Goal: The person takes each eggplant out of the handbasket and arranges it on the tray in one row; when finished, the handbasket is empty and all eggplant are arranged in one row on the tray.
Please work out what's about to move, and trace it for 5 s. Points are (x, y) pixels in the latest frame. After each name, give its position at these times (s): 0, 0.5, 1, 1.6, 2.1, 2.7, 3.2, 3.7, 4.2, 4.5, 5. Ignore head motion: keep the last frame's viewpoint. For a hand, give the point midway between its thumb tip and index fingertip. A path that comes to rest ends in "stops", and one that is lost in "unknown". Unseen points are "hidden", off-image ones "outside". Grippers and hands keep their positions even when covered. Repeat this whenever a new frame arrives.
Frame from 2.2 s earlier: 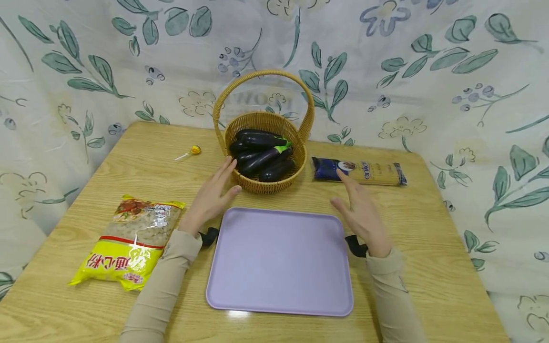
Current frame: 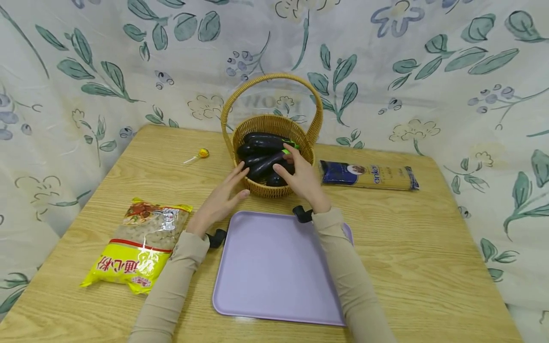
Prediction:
dark eggplant with green stem: (266, 165) (266, 165) (265, 165) (260, 164) (257, 162) (257, 153) (264, 143) (271, 150) (273, 165) (267, 186) (247, 225)
right hand: (273, 153) (268, 148) (266, 144) (252, 146) (245, 151) (250, 145) (260, 136) (268, 141) (270, 158) (264, 178) (245, 213)

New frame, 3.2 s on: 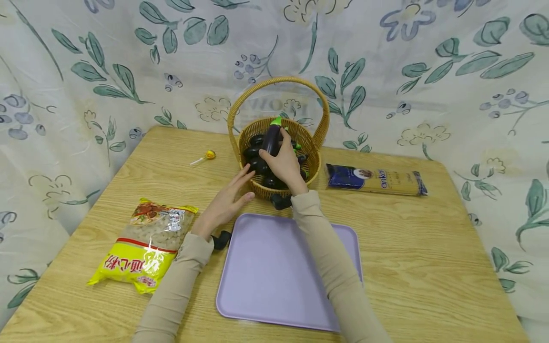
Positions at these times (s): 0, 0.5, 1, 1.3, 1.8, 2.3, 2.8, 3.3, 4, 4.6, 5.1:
dark eggplant with green stem: (270, 146) (277, 153) (279, 167) (273, 189) (252, 227) (242, 248) (240, 255) stops
right hand: (266, 138) (274, 143) (276, 160) (270, 181) (250, 215) (238, 234) (234, 238) (236, 235) (251, 218) (282, 160) (288, 137)

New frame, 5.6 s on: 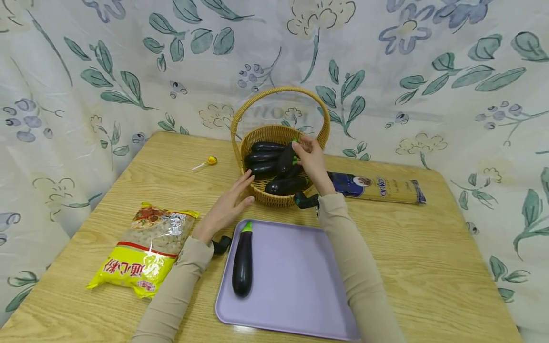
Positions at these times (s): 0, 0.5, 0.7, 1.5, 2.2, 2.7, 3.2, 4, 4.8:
dark eggplant with green stem: (287, 158) (285, 159) (285, 159) (281, 155) (288, 147) (290, 153) (291, 163) (288, 179) (276, 219)
right hand: (291, 138) (285, 140) (283, 141) (279, 148) (286, 138) (289, 142) (288, 150) (285, 166) (272, 202)

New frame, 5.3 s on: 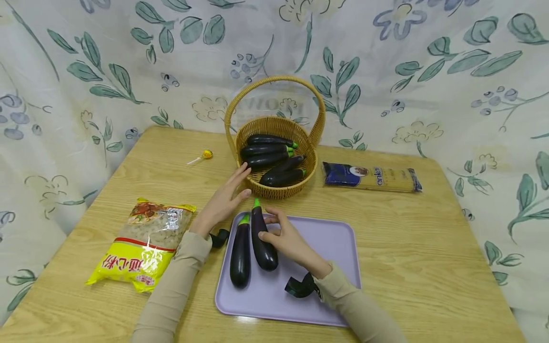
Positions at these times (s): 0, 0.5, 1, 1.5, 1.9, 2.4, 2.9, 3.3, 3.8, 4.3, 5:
dark eggplant with green stem: (262, 237) (258, 248) (252, 250) (256, 251) (274, 253) stops
dark eggplant with green stem: (285, 178) (285, 178) (285, 178) (285, 178) (285, 178) (285, 178) (285, 178) (285, 178) (285, 178) (281, 169) (284, 163)
purple eggplant with grey stem: (283, 168) (283, 168) (283, 168) (283, 168) (283, 168) (283, 168) (283, 168) (283, 168) (272, 170) (272, 156) (283, 175)
right hand: (256, 221) (251, 230) (249, 235) (256, 231) (273, 201) (285, 165) (280, 160) (273, 158) (280, 151) (281, 153) (288, 146)

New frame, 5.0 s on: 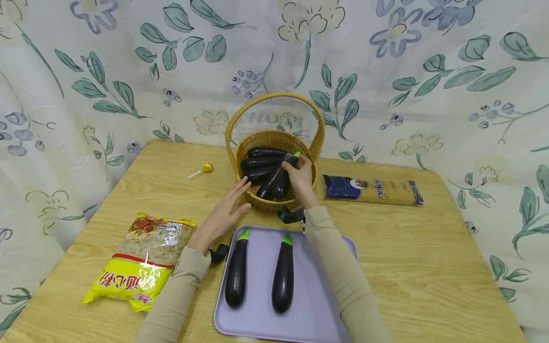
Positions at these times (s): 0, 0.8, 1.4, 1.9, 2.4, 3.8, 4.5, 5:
dark eggplant with green stem: (283, 178) (306, 203) (309, 250) (294, 264) (279, 268) (287, 272) stops
right hand: (288, 158) (306, 173) (306, 213) (290, 227) (271, 233) (279, 236) (292, 185) (289, 161)

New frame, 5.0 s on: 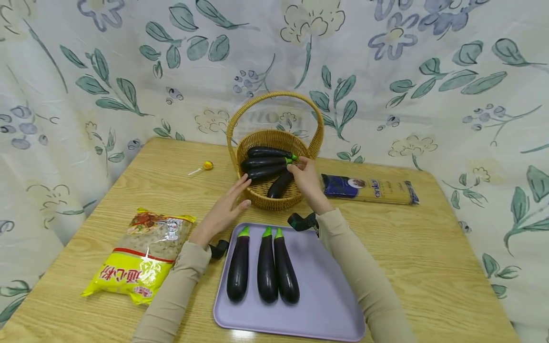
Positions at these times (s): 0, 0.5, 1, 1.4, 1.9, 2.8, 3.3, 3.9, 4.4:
purple eggplant with grey stem: (281, 182) (281, 183) (281, 184) (280, 184) (273, 182) (271, 172) (275, 167) (281, 164) (286, 182)
right hand: (289, 160) (285, 159) (283, 160) (283, 164) (279, 166) (273, 160) (280, 149) (289, 142) (294, 158)

